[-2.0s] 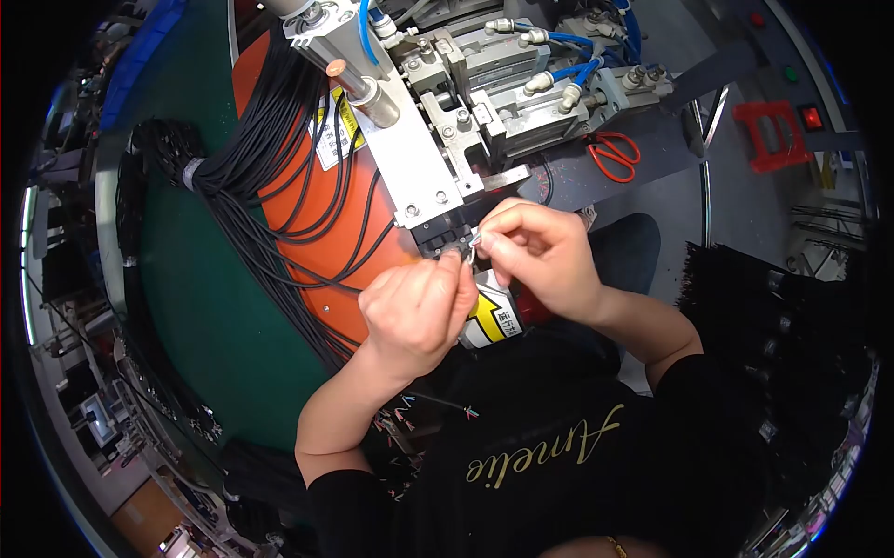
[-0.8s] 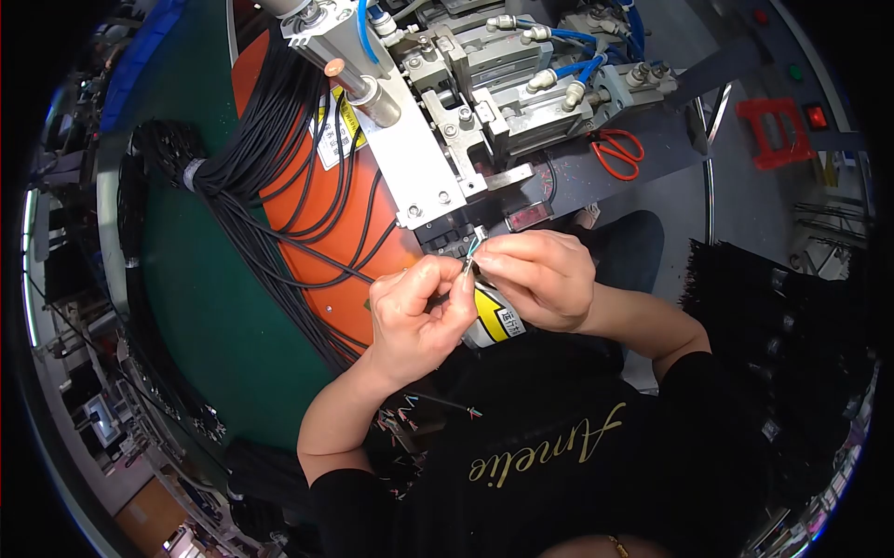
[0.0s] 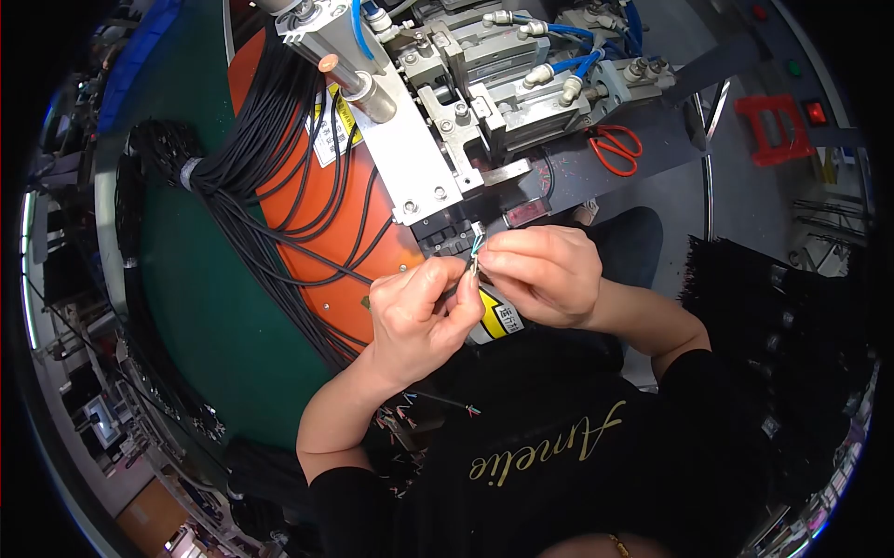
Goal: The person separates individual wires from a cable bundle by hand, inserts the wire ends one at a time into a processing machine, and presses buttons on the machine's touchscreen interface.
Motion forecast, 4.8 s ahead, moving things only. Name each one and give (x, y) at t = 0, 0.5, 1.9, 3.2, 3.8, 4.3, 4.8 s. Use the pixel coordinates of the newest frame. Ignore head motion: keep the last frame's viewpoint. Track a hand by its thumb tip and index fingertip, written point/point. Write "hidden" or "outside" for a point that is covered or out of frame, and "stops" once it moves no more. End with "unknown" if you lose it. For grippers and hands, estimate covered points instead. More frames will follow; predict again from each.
tied bundle of black cables: (249, 216) (251, 215) (255, 218) (232, 214) (234, 229) (237, 244) (273, 235)
left hand: (473, 274)/(462, 276) (474, 269)/(468, 270) (447, 269)/(475, 236) (276, 293)/(225, 261) (273, 309)/(244, 290) (366, 323)/(347, 281) (464, 293)/(460, 268)
right hand: (486, 264)/(486, 255) (490, 256)/(476, 258) (492, 231)/(499, 229) (483, 278)/(478, 266) (380, 414)/(356, 371) (375, 311)/(368, 366) (498, 250)/(475, 232)

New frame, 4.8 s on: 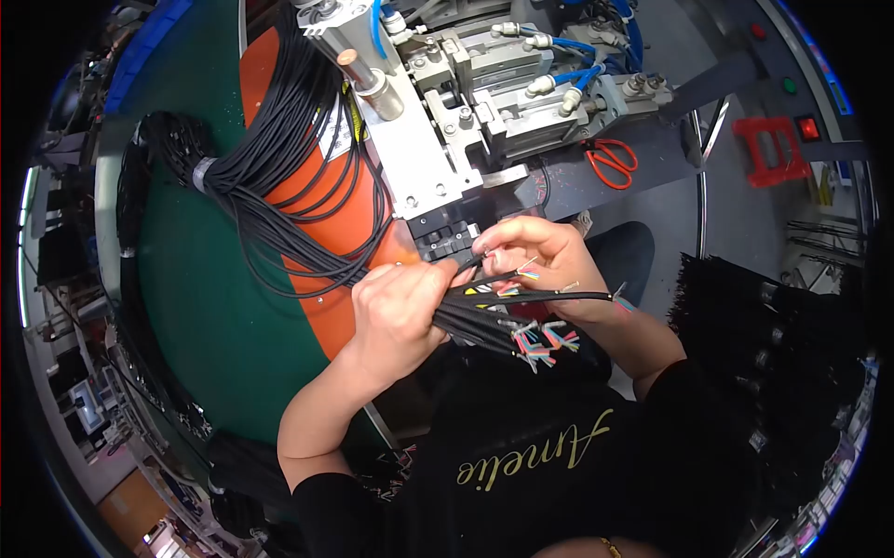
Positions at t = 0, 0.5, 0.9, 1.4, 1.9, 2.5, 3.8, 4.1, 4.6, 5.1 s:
left hand: (455, 293)/(452, 267) (465, 278)/(465, 257) (471, 277)/(459, 269) (463, 289)/(456, 263) (432, 291)/(450, 279) (465, 298)/(459, 284) (459, 272)/(472, 233) (425, 281)/(442, 244) (443, 285)/(432, 270) (460, 284)/(457, 247)
right hand: (491, 251)/(469, 233) (474, 260)/(465, 237) (479, 248)/(457, 238) (475, 256)/(457, 250) (474, 262)/(464, 259) (484, 262)/(483, 258) (486, 228)/(491, 221) (485, 228)/(492, 229) (478, 274)/(456, 249) (489, 227)/(466, 237)

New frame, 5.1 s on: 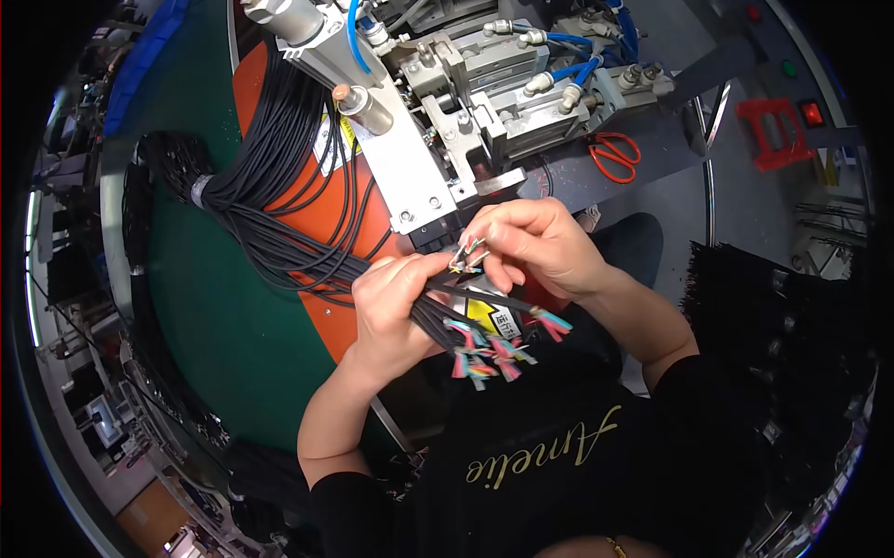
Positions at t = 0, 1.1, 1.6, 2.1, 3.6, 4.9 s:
left hand: (461, 294)/(455, 259) (475, 300)/(458, 289) (474, 298)/(463, 285) (470, 299)/(461, 289) (424, 289)/(430, 252) (469, 288)/(455, 268)
right hand: (485, 237)/(463, 248) (485, 266)/(466, 261) (489, 260)/(476, 258) (486, 260)/(490, 258) (489, 238)/(493, 235) (461, 266)/(460, 258)

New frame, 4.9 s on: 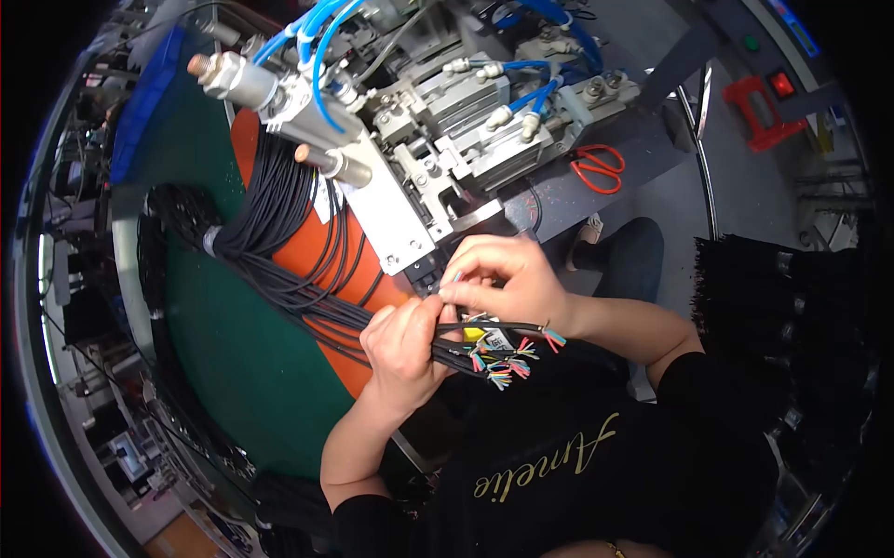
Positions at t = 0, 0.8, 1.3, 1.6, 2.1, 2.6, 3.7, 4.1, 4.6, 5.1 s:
tied bundle of black cables: (274, 280) (255, 282) (254, 278) (262, 283) (267, 286) (269, 282) (282, 280) (279, 279) (264, 284) (260, 286)
left hand: (458, 316)/(443, 299) (454, 329)/(442, 322) (453, 329)/(440, 323) (449, 332)/(439, 314) (454, 328)/(441, 307) (433, 312)/(434, 315) (451, 309)/(461, 272) (440, 313)/(457, 268) (413, 331)/(416, 299) (429, 321)/(416, 305)

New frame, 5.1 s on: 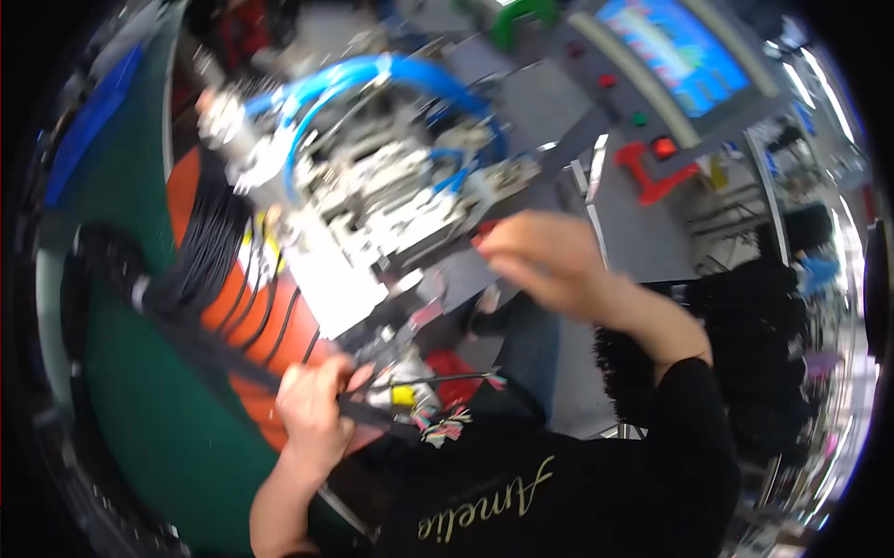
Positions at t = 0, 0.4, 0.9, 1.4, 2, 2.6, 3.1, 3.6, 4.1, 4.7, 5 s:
tied bundle of black cables: (203, 342) (215, 341) (220, 342) (221, 341) (219, 342) (222, 340) stops
left hand: (358, 379)/(349, 364) (384, 382)/(373, 368) (383, 383)/(383, 367) (392, 382)/(381, 378) (394, 385)/(385, 375) (376, 377)/(382, 335) (373, 349)/(373, 330) (377, 352)/(379, 335) (372, 380)/(378, 337) stops
right hand: (499, 264)/(489, 242) (402, 354)/(386, 348) (393, 369)/(380, 344) (402, 354)/(384, 354) (399, 349)/(394, 346) (399, 336)/(400, 330) (398, 329)/(391, 320) (398, 333)/(391, 328) (399, 334)/(399, 329) (399, 335)/(393, 325) (399, 336)/(401, 331)

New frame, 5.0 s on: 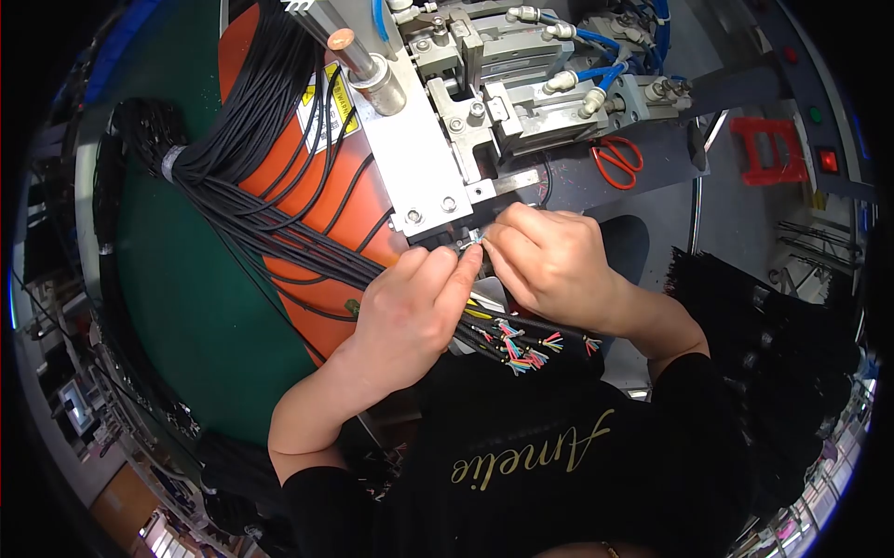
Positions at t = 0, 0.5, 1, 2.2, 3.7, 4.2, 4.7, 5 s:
tied bundle of black cables: (249, 216) (253, 221) (245, 220) (248, 235) (248, 225) (253, 226) (254, 224) (245, 220)
left hand: (448, 293)/(474, 244) (460, 281)/(474, 241) (410, 286)/(426, 248) (461, 297)/(464, 273) (475, 287)/(469, 286) (449, 287)/(466, 238) (460, 285)/(477, 241) (424, 285)/(445, 247)
right hand: (495, 248)/(499, 243) (496, 238)/(500, 235) (492, 235)/(495, 231) (496, 275)/(498, 205) (490, 267)/(478, 258) (494, 244)/(496, 237) (493, 242)/(503, 237) (493, 233)/(498, 230)

